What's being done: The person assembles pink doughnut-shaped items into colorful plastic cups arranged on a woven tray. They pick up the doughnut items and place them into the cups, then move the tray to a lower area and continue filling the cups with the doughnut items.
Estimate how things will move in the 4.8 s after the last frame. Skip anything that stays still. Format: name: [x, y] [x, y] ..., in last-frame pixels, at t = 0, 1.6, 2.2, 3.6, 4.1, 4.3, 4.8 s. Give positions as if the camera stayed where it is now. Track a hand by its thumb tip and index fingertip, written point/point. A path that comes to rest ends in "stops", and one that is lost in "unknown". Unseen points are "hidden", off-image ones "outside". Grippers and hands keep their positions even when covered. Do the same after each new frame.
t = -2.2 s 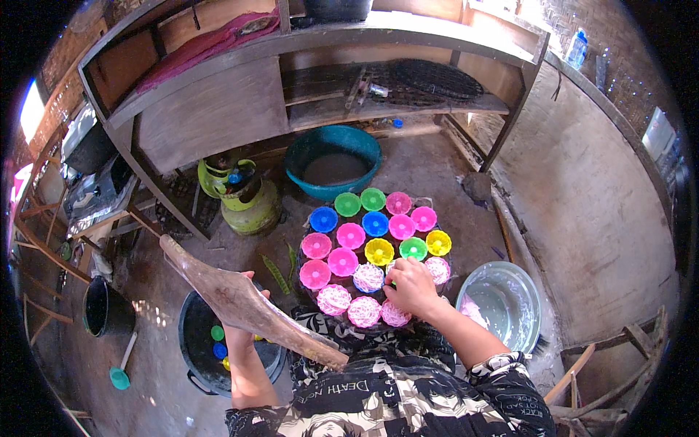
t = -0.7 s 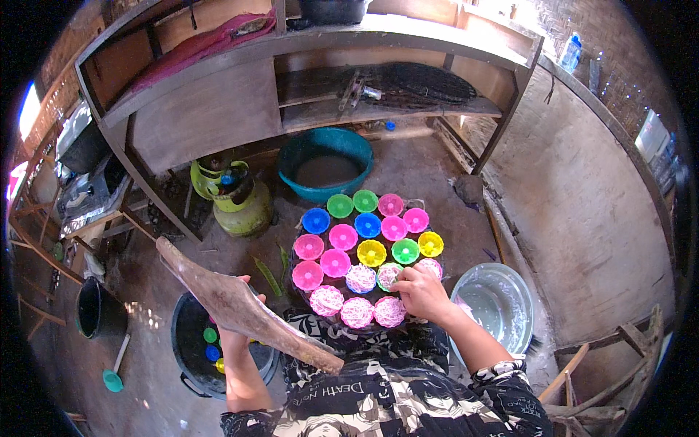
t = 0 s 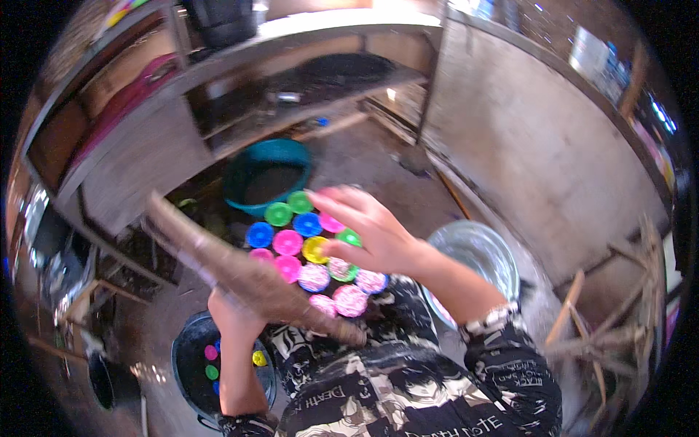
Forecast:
wooden press handle with white plunger: [249, 279] [473, 226] [390, 268] [441, 271] [451, 267] [448, 268] [447, 271]
wooden press handle with barrel hole: hidden [441, 187] [328, 214] [390, 242] [406, 230] [405, 241] [399, 267]
left hand: [266, 284]/[245, 266] [448, 204]/[441, 184] [341, 261]/[333, 231] [421, 278]/[387, 247] [434, 269]/[402, 237] [433, 272]/[401, 242] [427, 282]/[417, 256]
right hand: [324, 249]/[320, 197] [488, 302]/[488, 304] [464, 292]/[464, 295] [480, 293]/[481, 293] [480, 298]/[480, 300] [472, 300]/[473, 301] [489, 297]/[491, 304]

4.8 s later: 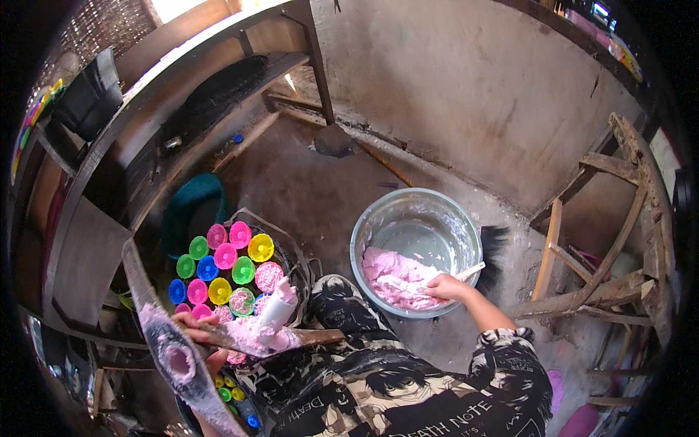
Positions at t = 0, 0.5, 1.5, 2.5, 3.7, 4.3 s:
wooden press handle with white plunger: [262, 333] [279, 351] [286, 319] [301, 277] [283, 275] [347, 329]
wooden press handle with barrel hole: [175, 355] [192, 359] [227, 318] [326, 287] [310, 282] [293, 263]
wooden spatula: [463, 274] [459, 278] [427, 272] [411, 283] [320, 290] [351, 306]
left hand: [231, 354]/[202, 333] [248, 362]/[225, 341] [265, 316]/[248, 298] [319, 289]/[312, 272] [306, 287]/[301, 266] [300, 263]/[298, 252]
right hand: [423, 292]/[430, 297] [424, 304]/[427, 303] [425, 275]/[426, 278] [388, 325]/[386, 316] [362, 330]/[366, 312] [370, 305]/[379, 291]

